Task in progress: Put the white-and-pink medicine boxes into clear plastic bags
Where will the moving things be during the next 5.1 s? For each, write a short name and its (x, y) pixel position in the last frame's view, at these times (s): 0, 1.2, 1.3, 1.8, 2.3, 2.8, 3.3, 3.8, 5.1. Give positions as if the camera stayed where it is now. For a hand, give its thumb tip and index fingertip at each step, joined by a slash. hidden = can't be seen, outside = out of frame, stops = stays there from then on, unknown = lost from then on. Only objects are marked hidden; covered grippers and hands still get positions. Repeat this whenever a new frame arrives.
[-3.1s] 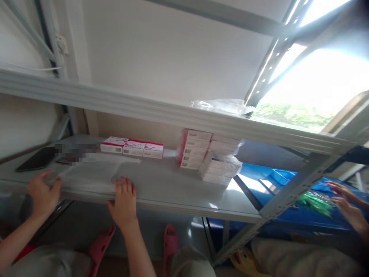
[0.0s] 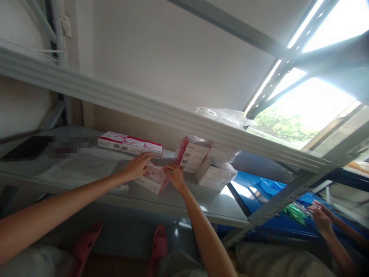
clear plastic bag: (152, 176) (148, 174) (148, 174) (148, 175) (157, 175) (153, 178) (148, 179) (151, 181) (150, 187)
left hand: (145, 167)/(155, 160) (134, 155)/(135, 151) (136, 158)/(137, 153) (132, 170)/(130, 173) (146, 180)/(152, 183) (144, 188)/(145, 191) (140, 195)/(142, 197) (147, 184)/(148, 178) (141, 191)/(148, 169)
right hand: (165, 169)/(162, 169) (181, 174)/(177, 174) (168, 177)/(164, 175) (162, 178)/(160, 178) (157, 187)/(146, 186) (166, 192)/(162, 187) (152, 194)/(148, 193) (159, 189)/(157, 171) (160, 195)/(164, 179)

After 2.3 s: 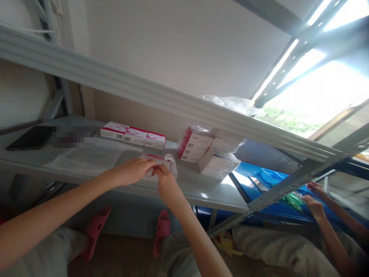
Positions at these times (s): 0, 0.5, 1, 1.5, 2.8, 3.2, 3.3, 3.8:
clear plastic bag: (160, 165) (156, 168) (151, 169) (154, 170) (153, 176) stops
left hand: (151, 169)/(157, 172) (149, 176)/(150, 179) (145, 183)/(147, 185) (151, 173)/(152, 167) (146, 179)/(151, 159) (143, 180)/(148, 163) (142, 175)/(147, 156) (146, 177)/(151, 150)
right hand: (162, 176)/(151, 175) (170, 181)/(166, 176) (157, 182)/(153, 181) (163, 178)/(160, 161) (164, 184)/(167, 169) (168, 190)/(167, 176) (172, 177)/(171, 164) (161, 179)/(166, 155)

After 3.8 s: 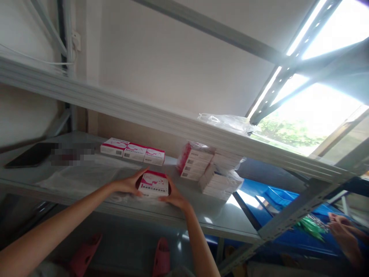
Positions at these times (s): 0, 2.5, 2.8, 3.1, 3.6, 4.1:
small stack of white-and-pink medicine boxes: (153, 185) (156, 153) stops
left hand: (142, 198)/(149, 168) (149, 158)/(147, 154) stops
right hand: (159, 200)/(165, 173) (161, 160)/(161, 156) (162, 159)/(163, 155) (163, 159)/(163, 156) (163, 160)/(164, 157) (163, 160)/(169, 153)

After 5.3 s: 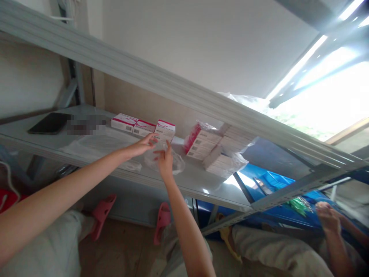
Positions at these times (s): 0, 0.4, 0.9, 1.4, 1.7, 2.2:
clear plastic bag: (164, 160) (175, 157) (174, 158) (176, 160) (177, 160) (181, 161)
left hand: (155, 146)/(159, 138) (165, 168)/(162, 161) (163, 162)/(164, 162) (168, 169)/(167, 168) (163, 164)/(161, 166) (156, 144)/(150, 145)
right hand: (161, 151)/(166, 141) (184, 153)/(184, 147) (185, 158)/(185, 147) (188, 159)/(191, 149) (193, 161)/(195, 151) (217, 158)/(213, 153)

